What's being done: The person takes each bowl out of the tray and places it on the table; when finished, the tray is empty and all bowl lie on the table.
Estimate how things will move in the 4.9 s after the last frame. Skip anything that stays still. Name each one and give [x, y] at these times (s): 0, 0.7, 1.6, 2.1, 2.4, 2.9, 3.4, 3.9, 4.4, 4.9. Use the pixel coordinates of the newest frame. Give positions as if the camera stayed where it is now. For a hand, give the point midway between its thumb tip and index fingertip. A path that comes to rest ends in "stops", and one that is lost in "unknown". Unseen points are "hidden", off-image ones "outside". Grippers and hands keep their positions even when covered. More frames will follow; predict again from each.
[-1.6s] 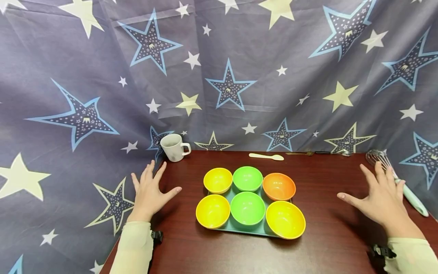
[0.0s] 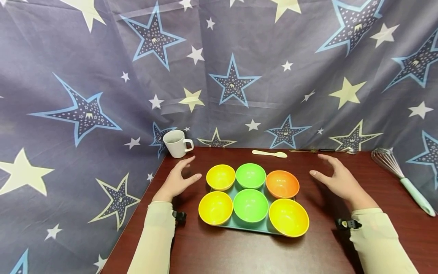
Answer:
orange bowl: [283, 185] [283, 185] [283, 185] [283, 185] [283, 185] [282, 186] [282, 186] [285, 183] [294, 179] [301, 177]
left hand: [194, 165] [200, 170] [205, 176] stops
right hand: [310, 163] [298, 168] [290, 173] [288, 176] [288, 177] [288, 179] [288, 179] [291, 177] [300, 174] [307, 172]

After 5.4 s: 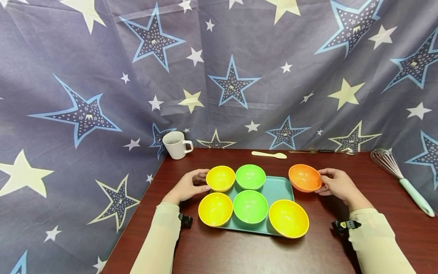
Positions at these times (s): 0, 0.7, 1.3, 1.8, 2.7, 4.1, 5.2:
right hand: [312, 174] [314, 177] [314, 177] [315, 175] [309, 165] [270, 161] [254, 167]

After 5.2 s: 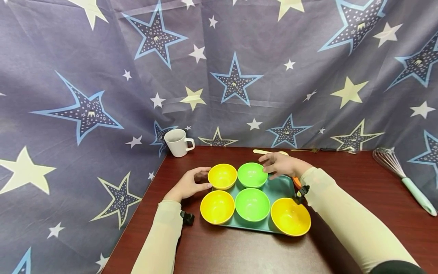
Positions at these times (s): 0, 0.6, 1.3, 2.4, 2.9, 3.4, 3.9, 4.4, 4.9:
green bowl: [253, 176] [253, 176] [252, 176] [264, 168] [274, 167] [285, 167] [304, 168] [321, 171] [333, 175]
right hand: [256, 165] [255, 168] [256, 171] [269, 162] [278, 162] [291, 163] [310, 165] [326, 169] [339, 175]

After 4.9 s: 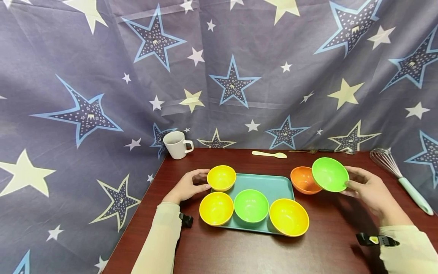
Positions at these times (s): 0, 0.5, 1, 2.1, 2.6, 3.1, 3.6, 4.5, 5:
green bowl: [331, 175] [343, 176] [346, 180] [343, 186] [341, 184] [342, 185] [342, 185] [345, 183] [345, 183]
right hand: [337, 175] [350, 178] [355, 182] [351, 186] [352, 185] [352, 185] [352, 185] [357, 177] [350, 169]

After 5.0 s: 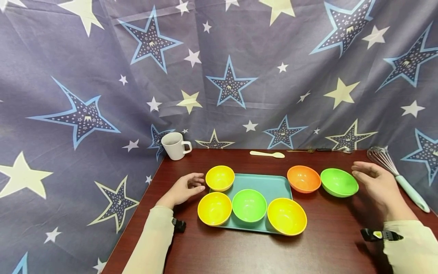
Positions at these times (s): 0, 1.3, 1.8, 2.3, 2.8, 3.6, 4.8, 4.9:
left hand: [200, 180] [199, 201] [201, 206] stops
right hand: [346, 168] [277, 152] [260, 151] [245, 152] [235, 158] [225, 168] [224, 173] [224, 173]

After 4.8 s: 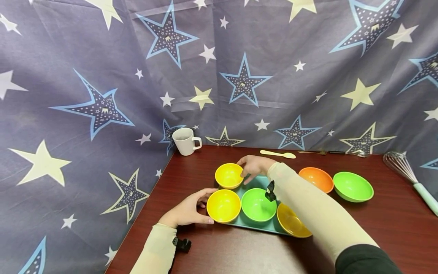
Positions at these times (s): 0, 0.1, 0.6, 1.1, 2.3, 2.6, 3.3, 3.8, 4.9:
yellow bowl: [229, 176] [229, 176] [232, 176] [237, 174] [266, 163] [274, 163] [299, 163] [323, 166] [379, 176]
right hand: [234, 171] [234, 171] [237, 171] [242, 169] [271, 160] [279, 159] [305, 160] [330, 166] [389, 180]

